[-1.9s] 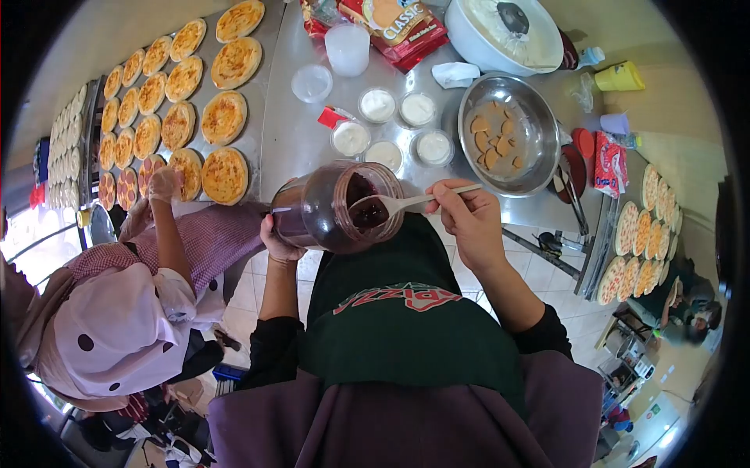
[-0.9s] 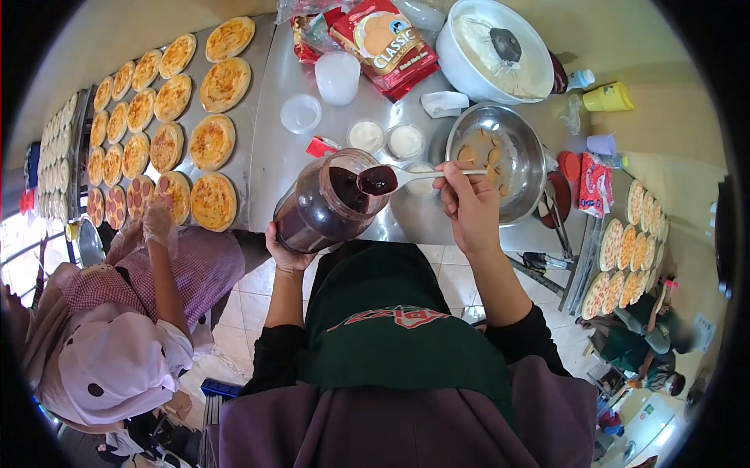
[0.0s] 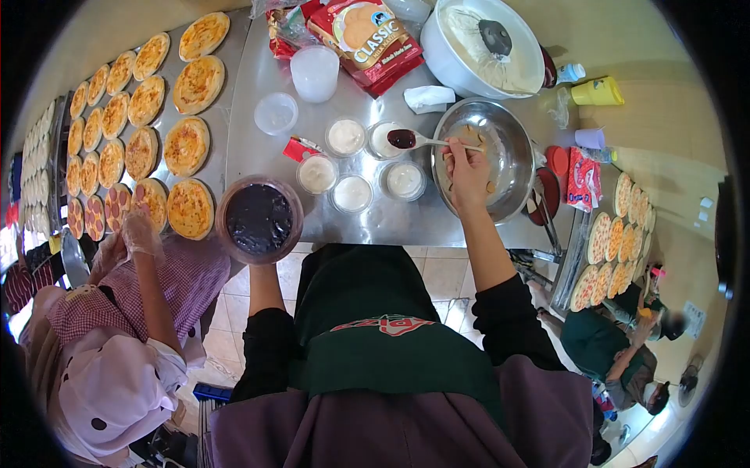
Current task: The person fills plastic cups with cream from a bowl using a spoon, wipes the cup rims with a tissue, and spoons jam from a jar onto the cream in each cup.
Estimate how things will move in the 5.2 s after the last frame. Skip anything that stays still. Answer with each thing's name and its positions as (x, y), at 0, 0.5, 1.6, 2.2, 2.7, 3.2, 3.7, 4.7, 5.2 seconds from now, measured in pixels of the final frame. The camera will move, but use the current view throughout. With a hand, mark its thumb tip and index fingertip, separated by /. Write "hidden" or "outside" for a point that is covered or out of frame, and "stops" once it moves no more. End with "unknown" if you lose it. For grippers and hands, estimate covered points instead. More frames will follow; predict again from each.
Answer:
clear jar of dark jam: (259, 219) (260, 224) (261, 224) (263, 224) (271, 224) (274, 223) (275, 222) (277, 216) (285, 203)
white plastic spoon: (431, 142) (429, 134) (437, 145) (411, 134) (375, 124) (363, 127) (371, 146) (371, 146) (401, 134)
left hand: (229, 207)/(271, 183) (233, 209)/(279, 189) (234, 212)/(273, 190) (232, 212)/(267, 188) (231, 218)/(261, 192) (229, 220)/(257, 194) (231, 220)/(257, 193) (230, 225)/(253, 198) (226, 228)/(249, 198)
right hand: (454, 138)/(447, 140) (450, 131)/(444, 132) (462, 143)/(454, 145) (437, 129)/(429, 130) (388, 116)/(389, 116) (374, 125)/(377, 123) (378, 147)/(381, 141) (378, 151)/(379, 146) (428, 134)/(420, 134)

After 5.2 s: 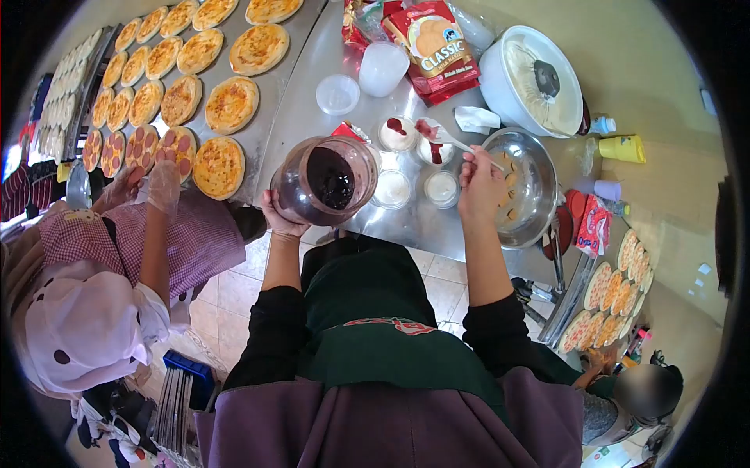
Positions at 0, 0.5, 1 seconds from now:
clear jar of dark jam: (325, 181) (333, 187) (331, 207)
white plastic spoon: (455, 143) (401, 193) (388, 214)
right hand: (479, 148)/(472, 147) (428, 188)/(425, 180) (385, 217)/(380, 212)

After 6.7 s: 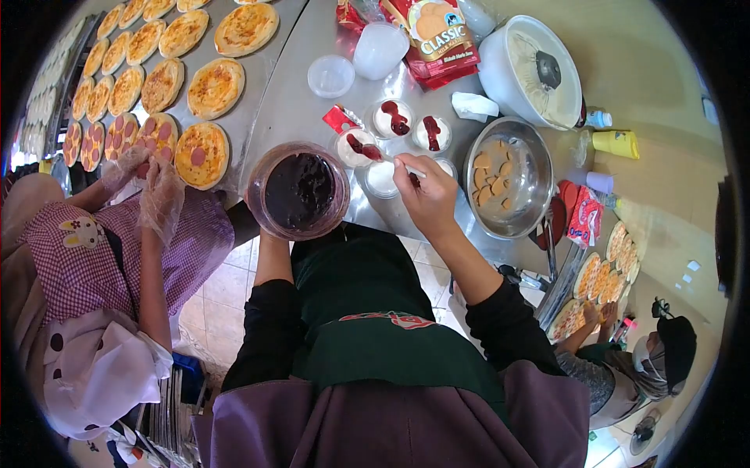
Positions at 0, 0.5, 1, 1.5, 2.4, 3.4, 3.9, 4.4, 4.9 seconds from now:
white plastic spoon: (393, 161) (393, 170) (393, 172) (420, 157) (327, 216) (411, 143) (406, 145) (405, 148) (401, 138)
right hand: (398, 167)/(401, 159) (397, 178)/(399, 170) (400, 180)/(403, 170) (446, 156)/(440, 155) (331, 223)/(329, 220) (444, 131)/(432, 129) (427, 137)/(420, 138) (419, 143)/(416, 142) (421, 130)/(415, 130)

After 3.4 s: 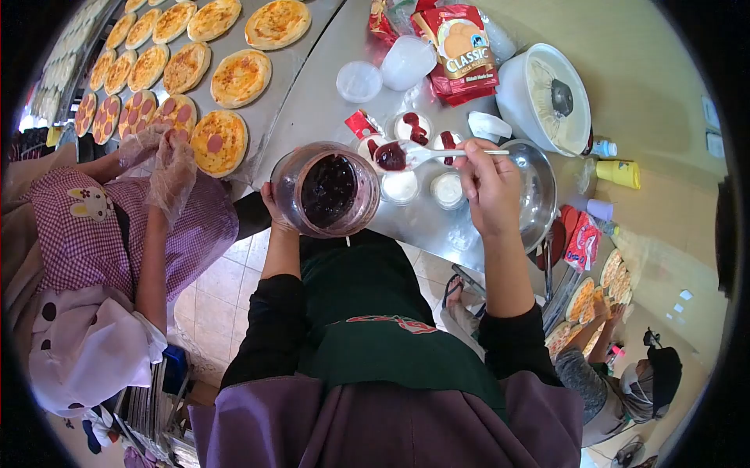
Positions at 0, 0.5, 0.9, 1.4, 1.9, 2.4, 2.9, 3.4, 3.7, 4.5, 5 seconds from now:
clear jar of dark jam: (323, 190) (319, 193) (318, 192) (317, 192) hidden hidden hidden hidden hidden (338, 189) (341, 219)
white plastic spoon: (436, 153) (426, 156) (424, 159) (421, 149) (433, 157) (448, 195) (431, 183) (436, 200) (436, 210) (480, 225) (397, 252)
right hand: (468, 146)/(457, 143) (446, 150)/(439, 151) (439, 155)/(435, 154) (441, 143)/(435, 142) (457, 151)/(450, 152) (464, 193)/(458, 193) (438, 186)/(441, 181) (440, 204)/(444, 198) (441, 214)/(445, 210) (515, 227)/(505, 225) (396, 256)/(393, 245)

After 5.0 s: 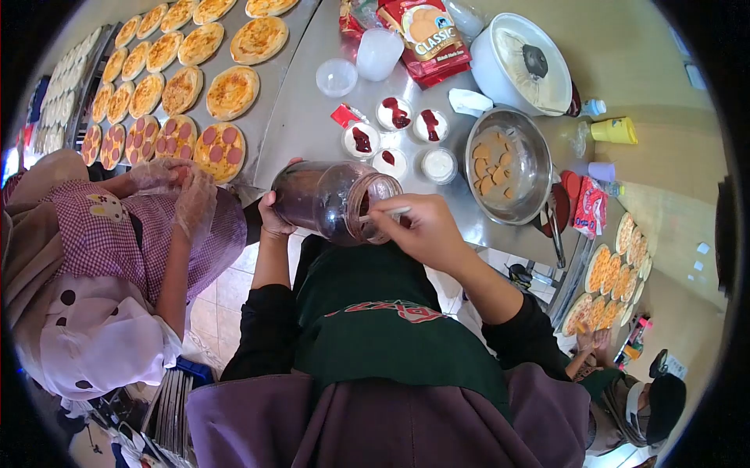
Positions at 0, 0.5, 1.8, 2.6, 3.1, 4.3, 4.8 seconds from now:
clear jar of dark jam: (334, 201) (331, 199) (315, 201) (316, 202) (315, 205) (329, 194) (343, 217)
white plastic spoon: (381, 214) (401, 201) (427, 173) (426, 183) (417, 180) (449, 182) (378, 235)
left hand: (272, 192)/(301, 161) (268, 200)/(295, 168) (255, 203)/(278, 186) (258, 204)/(282, 182) (257, 204)/(286, 177) (264, 199)/(293, 174) (280, 204)/(312, 170)
right hand: (380, 217)/(376, 209) (425, 192)/(415, 192) (437, 172)/(436, 171) (434, 183)/(435, 179) (428, 180)/(429, 176) (479, 183)/(468, 182) (388, 242)/(383, 234)

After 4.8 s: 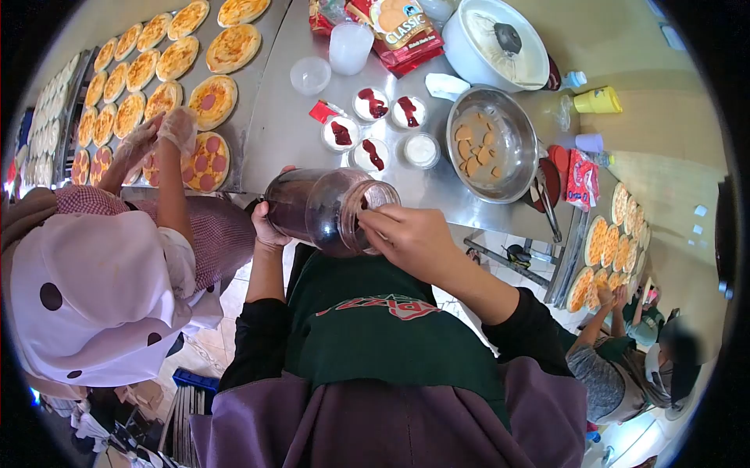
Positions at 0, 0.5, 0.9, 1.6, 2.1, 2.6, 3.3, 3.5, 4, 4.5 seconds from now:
clear jar of dark jam: (328, 209) (340, 208) (335, 198) (333, 190) (334, 191) (322, 198) (310, 209) (308, 210) (308, 219) (312, 215)
white plastic spoon: (361, 221) (409, 216) (413, 203) (422, 190) (418, 187) (393, 195) (368, 212) (365, 214) (360, 223) (350, 242)
left hand: (264, 203)/(293, 167) (277, 201)/(304, 172) (270, 197)/(298, 181) (270, 195)/(307, 174) (269, 196)/(310, 173) (259, 203)/(299, 181) (247, 214)/(286, 192) (246, 216)/(286, 194) (243, 220)/(280, 199) (248, 210)/(282, 189)
right hand: (372, 227)/(366, 220) (421, 209)/(411, 210) (441, 196)/(430, 201) (451, 184)/(438, 183) (447, 179)/(434, 177) (424, 184)/(411, 182) (394, 200)/(383, 199) (391, 203)/(379, 202) (379, 217)/(371, 214) (369, 253)/(364, 240)

